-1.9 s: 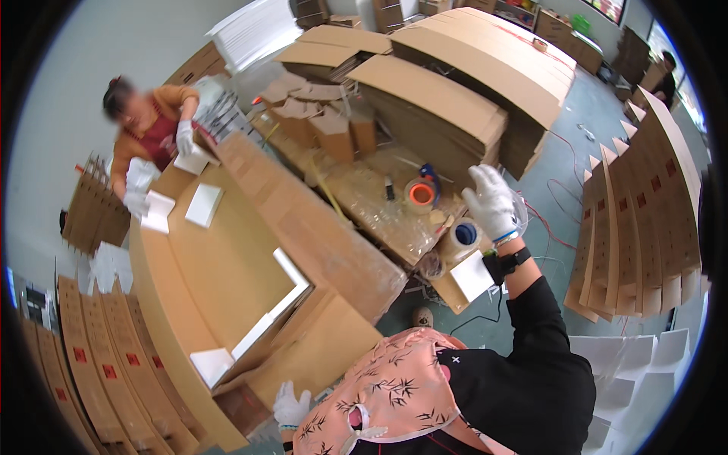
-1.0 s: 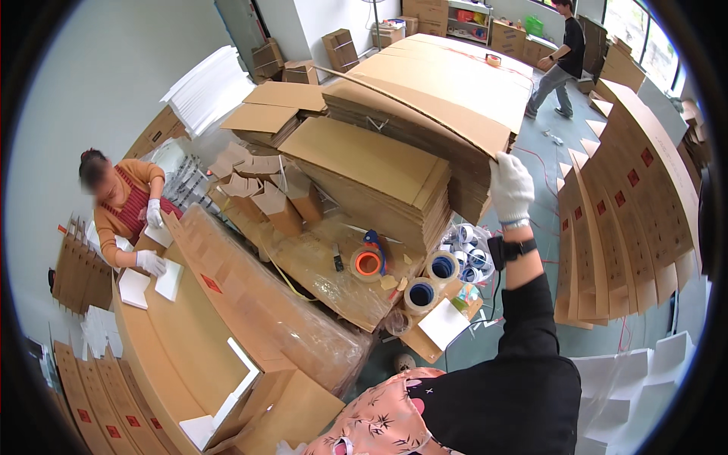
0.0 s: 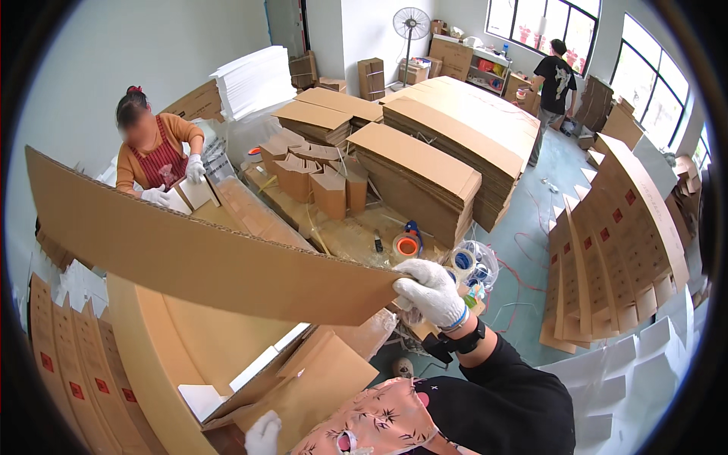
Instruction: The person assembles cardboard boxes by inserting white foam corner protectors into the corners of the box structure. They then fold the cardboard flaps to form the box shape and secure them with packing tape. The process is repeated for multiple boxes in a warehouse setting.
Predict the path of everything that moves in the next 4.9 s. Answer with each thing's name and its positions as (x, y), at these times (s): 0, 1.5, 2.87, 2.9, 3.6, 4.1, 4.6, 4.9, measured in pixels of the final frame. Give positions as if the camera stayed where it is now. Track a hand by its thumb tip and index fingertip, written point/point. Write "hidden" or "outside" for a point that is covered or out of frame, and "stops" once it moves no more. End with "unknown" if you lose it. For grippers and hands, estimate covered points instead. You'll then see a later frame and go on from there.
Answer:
long creased cardboard strip: (210, 257) (197, 357) (232, 410) (234, 407) (148, 359) (226, 373) (249, 370) (235, 372)
left hand: (272, 425)/(271, 415) (137, 439)/(137, 419) (151, 436)/(138, 436) (151, 438)/(138, 438) (135, 433)/(137, 424) (165, 382)/(163, 374) (209, 387)/(197, 377) (239, 444)/(224, 441)
right hand: (394, 286)/(389, 280) (316, 296)/(316, 294) (350, 323)/(336, 307) (348, 319)/(332, 300) (233, 280)/(231, 257) (291, 302)/(284, 275) (294, 336)/(294, 333) (285, 324)/(271, 307)

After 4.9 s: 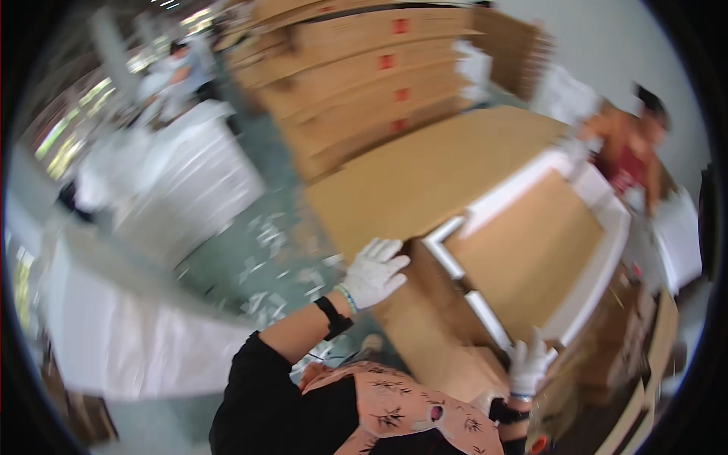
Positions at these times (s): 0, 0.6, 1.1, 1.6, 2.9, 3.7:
large white foam sheet: (63, 293) (63, 293) (63, 296) (78, 273) (639, 322) (656, 282)
left hand: (401, 279)/(403, 261) (78, 372)/(62, 372) (69, 368)/(62, 370) (97, 335)/(87, 329) (474, 280)/(485, 262) (463, 297)/(476, 284)
right hand: (520, 345)/(536, 332) (508, 318)/(523, 302) (269, 347)/(266, 326) (287, 341)/(295, 319) (585, 411)/(586, 395) (583, 388)/(601, 384)

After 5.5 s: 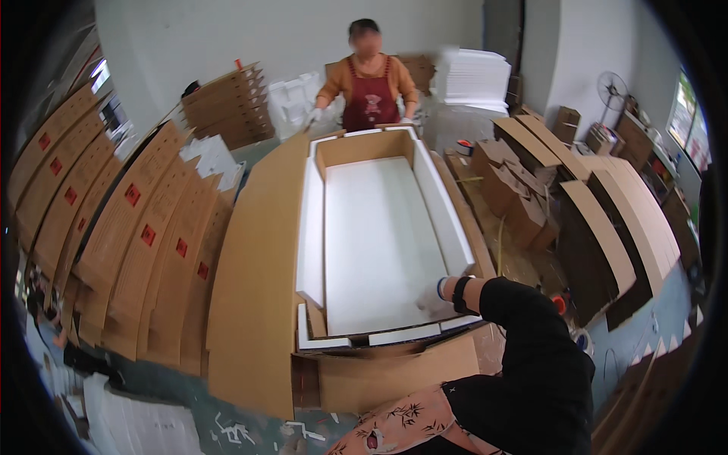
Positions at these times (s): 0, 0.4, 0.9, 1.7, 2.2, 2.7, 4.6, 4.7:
large white foam sheet: (375, 245) (417, 261) (417, 261) hidden hidden hidden hidden hidden
left hand: (304, 436)/(300, 428) (356, 412)/(356, 405) (446, 431)/(448, 424) (606, 434)/(603, 433) (646, 394)/(643, 393) unknown
right hand: (432, 312)/(425, 306) (504, 379)/(505, 366) outside outside (627, 436)/(622, 438) unknown

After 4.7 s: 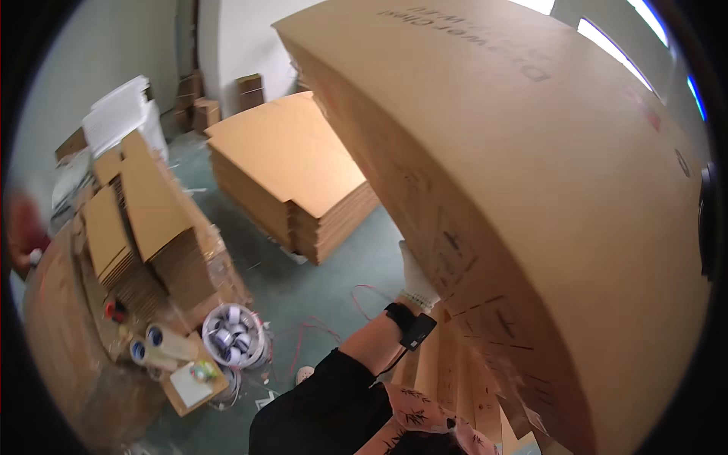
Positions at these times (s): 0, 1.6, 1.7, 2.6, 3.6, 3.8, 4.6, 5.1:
printed drawer chest cartons: (506, 171) (41, 280) (38, 287) hidden (44, 290) (48, 286) (52, 277) (55, 277)
right hand: (467, 401)/(463, 389) (71, 357)/(74, 349) (64, 359)/(67, 352) (70, 365)/(74, 366) (67, 387)/(70, 386) (67, 391)/(71, 391) unknown

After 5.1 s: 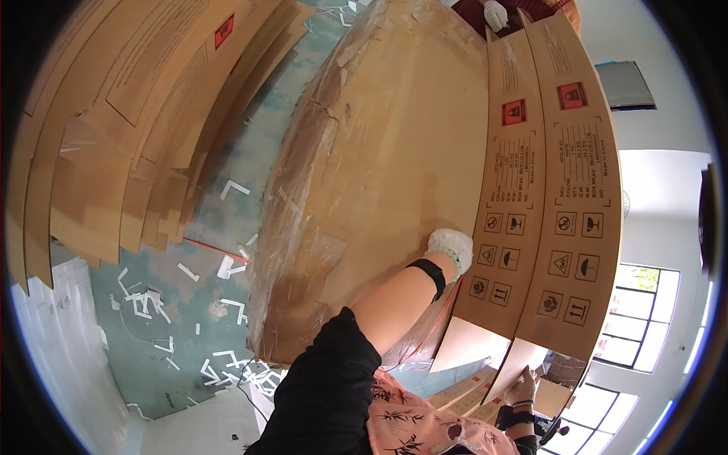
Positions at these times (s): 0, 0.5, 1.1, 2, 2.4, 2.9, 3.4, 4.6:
printed drawer chest cartons: (557, 205) (557, 206) (557, 205) (575, 275) (597, 312) (591, 276) (576, 243) (533, 208)
left hand: (462, 254)/(459, 251) (460, 255)/(456, 247) (458, 253)/(456, 240) (550, 426)/(573, 409) (538, 395)/(554, 400) outside outside/(421, 432) (488, 367)/(479, 368)
right hand: (528, 366)/(526, 364) (529, 366)/(528, 363) (524, 363)/(525, 357) (513, 364)/(531, 351) (521, 350)/(530, 338) (519, 359)/(529, 348) (527, 363)/(530, 353) (553, 259)/(556, 252)

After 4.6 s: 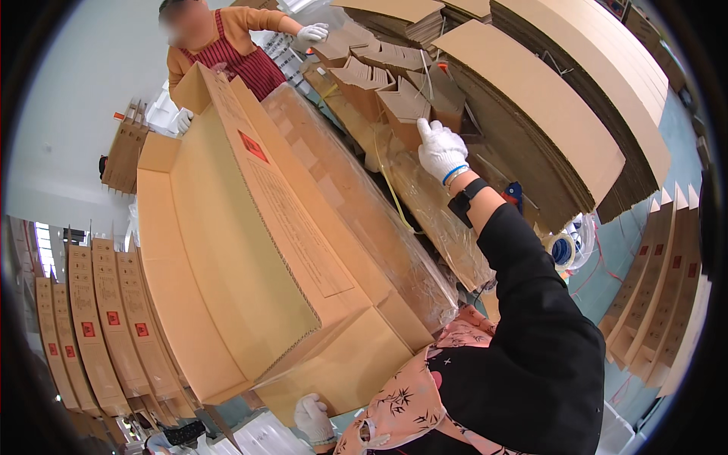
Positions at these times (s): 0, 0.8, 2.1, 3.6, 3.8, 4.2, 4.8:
printed drawer chest cartons: (256, 250) (246, 262) (244, 244) (239, 257) (240, 254) (233, 278) (209, 271)
small folded cardboard corner piece: (409, 127) (306, 202) (229, 362) hidden hidden hidden hidden
short cardboard insert strip: (540, 102) (540, 102) (540, 102) (540, 102) (537, 91) (527, 76) (227, 323)
left hand: (307, 400)/(317, 399) (197, 405)/(202, 389) (226, 372)/(216, 364) (220, 406)/(218, 391) (230, 406)/(229, 391) (209, 421)/(210, 400) (226, 392)/(212, 380)
right hand: (427, 144)/(424, 127) (331, 219)/(344, 209) (204, 363)/(209, 353) (451, 204)/(470, 166) (553, 165)/(580, 142) (586, 140)/(588, 136) (238, 307)/(208, 300)

